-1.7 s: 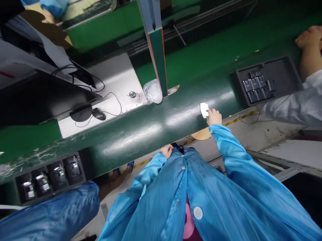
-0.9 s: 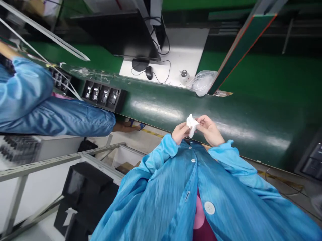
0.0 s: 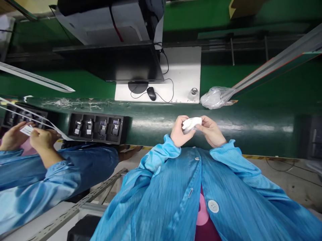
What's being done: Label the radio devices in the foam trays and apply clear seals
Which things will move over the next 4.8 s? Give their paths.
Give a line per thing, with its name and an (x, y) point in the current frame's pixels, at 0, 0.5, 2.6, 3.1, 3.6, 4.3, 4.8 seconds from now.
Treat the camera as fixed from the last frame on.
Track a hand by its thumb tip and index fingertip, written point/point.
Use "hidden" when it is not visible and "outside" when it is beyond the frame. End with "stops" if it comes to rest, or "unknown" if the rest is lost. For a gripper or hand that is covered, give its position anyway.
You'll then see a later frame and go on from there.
white cleaning wipe: (191, 124) (205, 131) (192, 113) (167, 122) (173, 121) (161, 148) (158, 141)
white cleaning wipe: hidden (208, 124) (210, 119) (189, 106) (173, 95) stops
left hand: (196, 131)/(190, 122) (200, 133)/(204, 131) (191, 106)/(188, 109) (163, 116)/(164, 118) (167, 116)/(169, 115) (155, 150)/(156, 148) (151, 145)/(152, 145)
right hand: (196, 125)/(198, 123) (210, 127)/(211, 120) (216, 112)/(215, 112) unknown

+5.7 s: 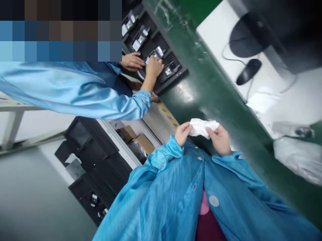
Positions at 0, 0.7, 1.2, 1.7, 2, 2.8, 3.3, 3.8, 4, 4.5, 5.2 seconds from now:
white cleaning wipe: (203, 128) (268, 195) (259, 207) (255, 203) (268, 218) (247, 177) (244, 158) (263, 139) (270, 124) (281, 125) (284, 125)
left hand: (194, 126)/(197, 126) (268, 199)/(257, 177) (261, 214)/(252, 183) (256, 207)/(249, 186) (251, 213)/(259, 214) (246, 172)/(236, 172) (243, 159)/(239, 158) (259, 140)/(262, 139) (271, 136)/(273, 125) (282, 132)/(283, 123) (284, 133)/(285, 123)
right hand: (206, 128)/(206, 125) (285, 207)/(267, 187) (282, 216)/(276, 198) (271, 218)/(263, 199) (275, 223)/(276, 203) (248, 189)/(239, 186) (242, 157)/(240, 151) (304, 148)/outside (298, 139)/(317, 123) (289, 133)/(298, 128) (290, 134)/(302, 129)

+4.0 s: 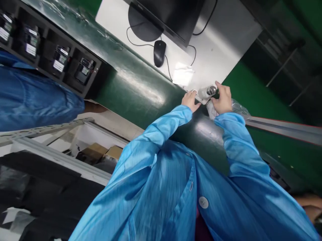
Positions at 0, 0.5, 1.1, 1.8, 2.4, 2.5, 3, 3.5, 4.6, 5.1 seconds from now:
white cleaning wipe: (194, 94) (202, 92) (204, 92) (204, 91) (204, 91) (204, 91) (204, 92) (206, 93) (204, 92) (203, 91)
left hand: (198, 103)/(196, 94) (205, 98)/(203, 90) (206, 98)/(204, 90) (206, 98)/(204, 90) (205, 98)/(204, 90) (206, 98)/(204, 90) (205, 97)/(205, 89) (208, 98)/(206, 89) (205, 99)/(205, 90) (205, 87)/(204, 91)
right hand: (212, 99)/(215, 82) (205, 96)/(209, 90) (207, 97)/(211, 90) (207, 97)/(212, 90) (206, 98)/(211, 91) (206, 97)/(212, 90) (209, 98)/(212, 89) (208, 97)/(213, 87) (208, 97)/(212, 89) (206, 101)/(218, 84)

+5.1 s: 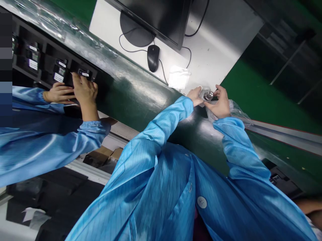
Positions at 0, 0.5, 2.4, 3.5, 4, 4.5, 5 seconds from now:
white cleaning wipe: (201, 94) (191, 97) (217, 95) (216, 97) (219, 95) (216, 96) (224, 98)
left hand: (203, 89)/(202, 94) (190, 93)/(192, 94) (184, 120)/(185, 118) (182, 119)/(183, 117) (180, 119)/(181, 117) (181, 119)/(182, 117) (184, 117)/(184, 115)
right hand: (204, 104)/(216, 86) (215, 105)/(216, 97) (216, 95)/(218, 93) (217, 100)/(217, 97) (220, 97)/(220, 95) (216, 98)/(214, 96) (217, 101)/(221, 99)

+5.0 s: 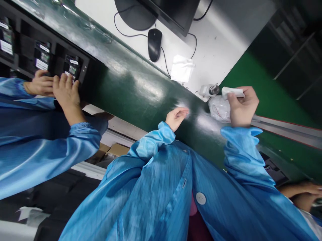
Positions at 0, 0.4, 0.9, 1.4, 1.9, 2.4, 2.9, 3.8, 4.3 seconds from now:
white cleaning wipe: (232, 92) (205, 113) (188, 123) (181, 117) (190, 110) (190, 115) (190, 115) (192, 113) (197, 116)
left hand: (188, 113)/(188, 110) (204, 118)/(200, 113) (186, 123)/(184, 122) (178, 117)/(176, 119) (190, 114)/(187, 116) (190, 117)/(187, 119) (190, 116)/(187, 118) (192, 115)/(187, 117) (200, 119)/(192, 118)
right hand: (225, 95)/(228, 93) (203, 115)/(205, 113) (184, 122)/(187, 120) (180, 119)/(182, 114) (212, 97)/(219, 83) (211, 95)/(214, 85) (210, 95)/(214, 85) (211, 96)/(216, 84) (200, 114)/(199, 107)

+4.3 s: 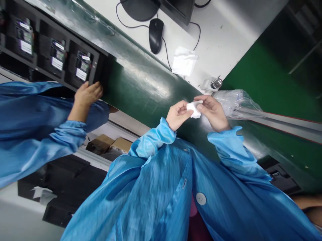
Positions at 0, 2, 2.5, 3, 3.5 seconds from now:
white cleaning wipe: (194, 108) (198, 111) (201, 113) (204, 113) (204, 111)
left hand: (196, 112)/(190, 111) (196, 108)/(194, 109) (197, 110)/(192, 113) (194, 106)/(192, 109) (202, 112)/(197, 112)
right hand: (198, 106)/(198, 100) (190, 119)/(201, 101) (208, 108)/(203, 109) (207, 110)/(205, 112) (202, 110)/(201, 112)

